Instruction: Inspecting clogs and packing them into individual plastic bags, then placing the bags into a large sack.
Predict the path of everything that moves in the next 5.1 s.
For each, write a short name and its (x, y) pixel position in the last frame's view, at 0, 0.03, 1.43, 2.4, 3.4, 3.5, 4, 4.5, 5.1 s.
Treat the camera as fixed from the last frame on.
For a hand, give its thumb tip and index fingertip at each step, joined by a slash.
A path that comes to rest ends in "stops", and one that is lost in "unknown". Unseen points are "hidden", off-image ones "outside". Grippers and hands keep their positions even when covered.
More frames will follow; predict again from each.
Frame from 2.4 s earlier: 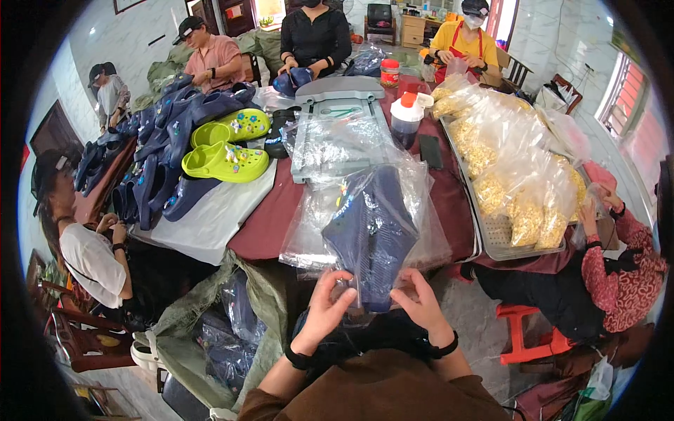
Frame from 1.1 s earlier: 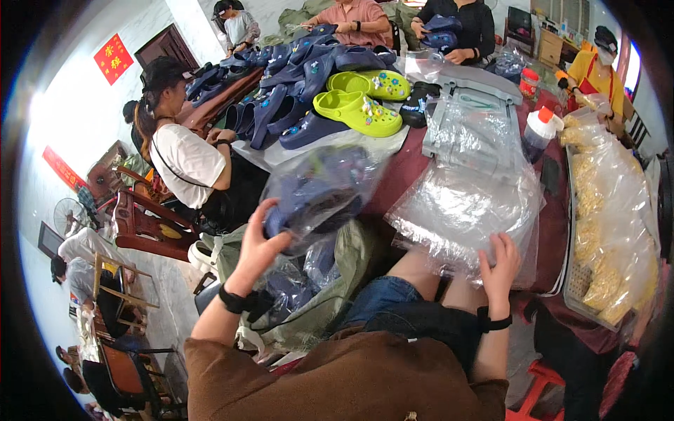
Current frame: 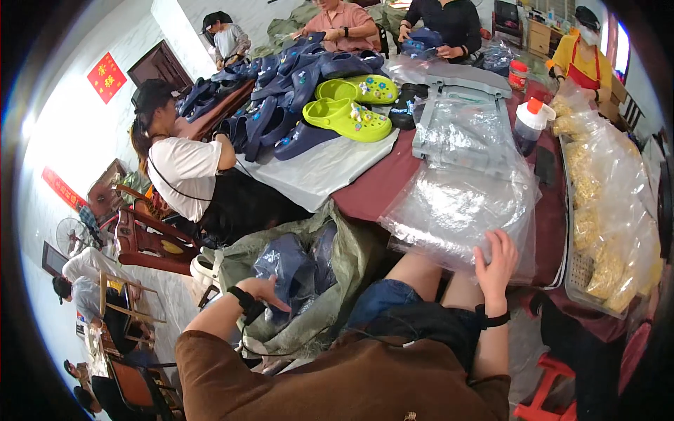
navy clogs in clear plastic bag: (286, 272) (285, 270) (266, 267) stops
large green woven sack: (300, 284) (300, 284) (263, 277) (288, 264) (304, 252) (309, 253) (297, 264) (252, 280) (292, 242)
left hand: (289, 309)/(270, 276) (288, 306)/(271, 276) (359, 282)/(347, 276) (191, 223)/(196, 223) (267, 249)/(269, 203) (269, 223)/(265, 183) (260, 223)/(257, 224) (173, 208)/(183, 201) (251, 171)/(249, 167)
right hand: (479, 248)/(490, 233) (479, 248)/(490, 233) (376, 270)/(362, 256) (313, 241)/(312, 235) (369, 242)/(357, 228) (354, 243)/(346, 234) (345, 251)/(340, 252) (343, 243)/(335, 241) (325, 258)/(336, 217)

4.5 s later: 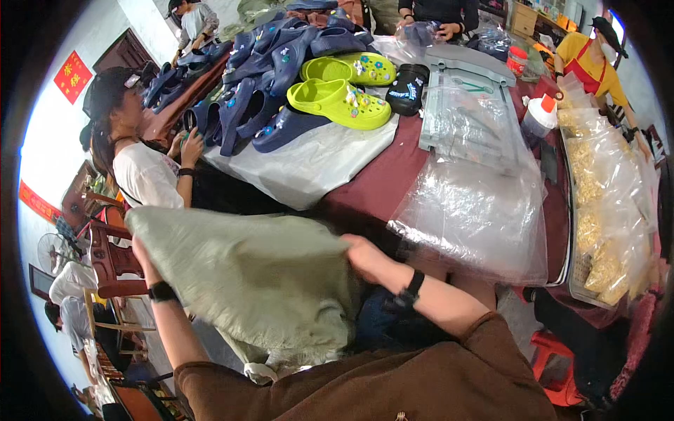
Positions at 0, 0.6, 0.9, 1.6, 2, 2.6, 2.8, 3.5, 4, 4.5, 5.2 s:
large green woven sack: (263, 284) (311, 241) (315, 238) (309, 277) (307, 272) (315, 261) (315, 264) (299, 253) stops
lime green clog with blue flower charms: (350, 71) (350, 71) (350, 71) (350, 71) (350, 71) (350, 71) (350, 71) (350, 71) (350, 71) (350, 71) (377, 69)
lime green clog with round charms: (339, 104) (339, 104) (339, 104) (339, 104) (339, 104) (339, 104) (339, 104) (339, 104) (339, 104) (339, 104) (366, 104)
left hand: (168, 209)/(178, 200) (257, 163)/(253, 157) (292, 193)/(278, 171) (345, 237)/(344, 235) (334, 203)/(331, 199) (342, 191)/(334, 175) (340, 206)/(331, 188) (434, 260)/(432, 212) (427, 120)/(408, 98) (365, 85)/(355, 77) (369, 88)/(358, 87)
right hand: (365, 245)/(355, 243) (356, 272)/(362, 222) (412, 222)/(423, 187) (389, 212)/(379, 205) (362, 187)/(360, 179) (384, 160)/(391, 147) (385, 185)/(391, 155) (445, 249)/(446, 228) (522, 251)/(534, 235) (515, 262)/(524, 250) (512, 260)/(520, 250)

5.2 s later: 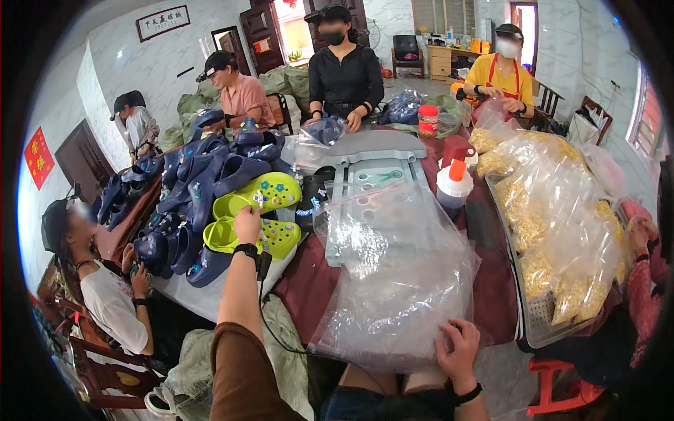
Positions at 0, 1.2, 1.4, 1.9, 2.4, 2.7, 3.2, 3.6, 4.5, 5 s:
lime green clog with blue flower charms: (259, 197) (388, 313) (383, 321) (380, 324) (382, 334) (382, 332) (379, 341) (382, 338) (389, 344) (370, 333)
lime green clog with round charms: (255, 237) (426, 333) (423, 334) (426, 335) (430, 331) (432, 329) (432, 338) (454, 327) (446, 326) (457, 315)
left hand: (264, 210)/(255, 210) (394, 342)/(398, 322) (370, 354)/(363, 335) (377, 374)/(363, 370) (364, 371)/(348, 355) (356, 365)/(367, 356) (347, 358)/(375, 350) (396, 382)/(364, 340) (384, 375)/(367, 342) (324, 366)/(353, 352)
right hand: (440, 341)/(445, 329) (433, 357)/(464, 321) (425, 364)/(454, 330) (437, 362)/(456, 335) (443, 356)/(460, 334) (442, 356)/(456, 336) (457, 355)/(444, 347) (446, 366)/(468, 339) (443, 369)/(467, 330) (493, 357)/(477, 344)

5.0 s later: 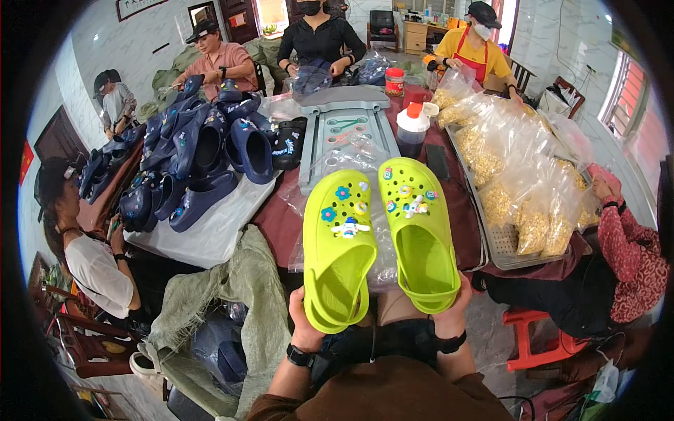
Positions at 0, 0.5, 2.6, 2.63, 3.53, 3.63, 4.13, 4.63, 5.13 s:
lime green clog with blue flower charms: (338, 248) (327, 245) (353, 276) (355, 279) (321, 238) (312, 239) (296, 245) (342, 235) (284, 241)
lime green clog with round charms: (419, 234) (409, 235) (435, 224) (433, 226) (417, 229) (409, 230) (381, 232) (401, 234) (361, 243)
left hand: (298, 287)/(324, 273) (289, 292)/(319, 273) (344, 290)/(315, 260) (338, 285)/(304, 257) (326, 296)/(294, 256) (317, 295)/(287, 258) (294, 297)/(278, 265) (321, 300)/(332, 266) (282, 292)/(271, 266)
right hand: (460, 274)/(441, 261) (456, 279)/(434, 274) (465, 285)/(459, 249) (464, 284)/(459, 248) (448, 275)/(438, 246) (441, 276)/(432, 246) (416, 273)/(409, 247) (432, 275)/(418, 250) (380, 290)/(380, 244)

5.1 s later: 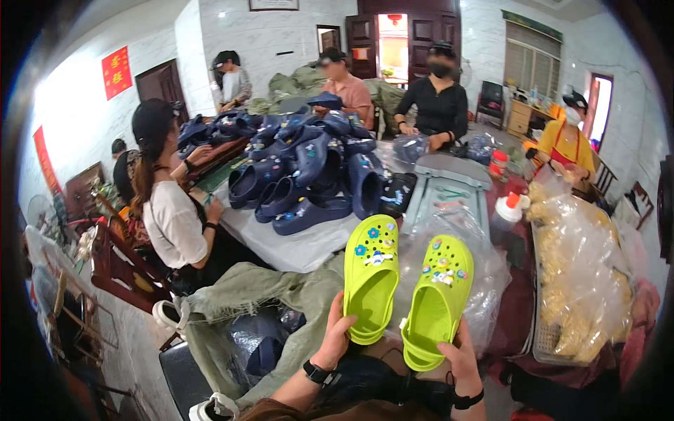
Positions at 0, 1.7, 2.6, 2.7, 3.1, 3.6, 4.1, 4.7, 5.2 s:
lime green clog with blue flower charms: (371, 277) (313, 246) (313, 246) (314, 246) (313, 247) (310, 246) (322, 244) (391, 247) (432, 289)
lime green clog with round charms: (437, 301) (357, 258) (359, 260) (359, 260) (359, 260) (356, 261) (374, 270) (450, 275) (464, 297)
left hand: (351, 318)/(349, 293) (290, 255)/(281, 252) (288, 256)/(279, 253) (288, 256)/(280, 253) (288, 256)/(281, 253) (284, 257)/(278, 253) (285, 252)/(286, 256) (368, 299)/(390, 296) (415, 321)/(430, 328)
right hand: (438, 345)/(450, 307) (344, 275)/(374, 262) (347, 277)/(370, 260) (347, 276)/(370, 261) (347, 278)/(371, 262) (345, 279)/(370, 262) (379, 289)/(382, 276) (462, 309)/(446, 300) (463, 321)/(463, 316)

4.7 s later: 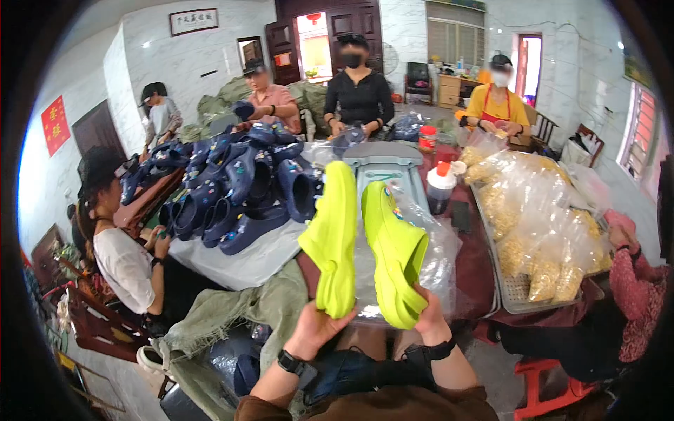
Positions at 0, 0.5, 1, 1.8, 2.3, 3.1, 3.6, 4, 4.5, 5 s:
lime green clog with blue flower charms: (332, 240) (385, 271) (386, 273) (400, 279) (403, 277) (403, 281) (399, 277) (409, 271) (421, 277) (411, 276)
lime green clog with round charms: (396, 254) (420, 271) (421, 272) (429, 261) (440, 265) (435, 274) (433, 266) (443, 264) (455, 270) (445, 267)
left hand: (323, 295)/(343, 288) (376, 306)/(394, 309) (396, 307)/(387, 285) (398, 295)/(414, 293) (406, 299)/(420, 297) (413, 312)/(411, 300) (394, 286)/(412, 289) (403, 281)/(421, 281) (414, 293)/(421, 293) (409, 286)/(424, 288)
right hand: (418, 284)/(399, 279) (425, 294)/(425, 290) (405, 310)/(418, 289) (410, 326)/(442, 270) (424, 320)/(437, 282) (435, 297)/(455, 262) (410, 289)/(455, 245) (408, 317)/(450, 268) (418, 324)/(456, 283) (405, 334)/(437, 290)

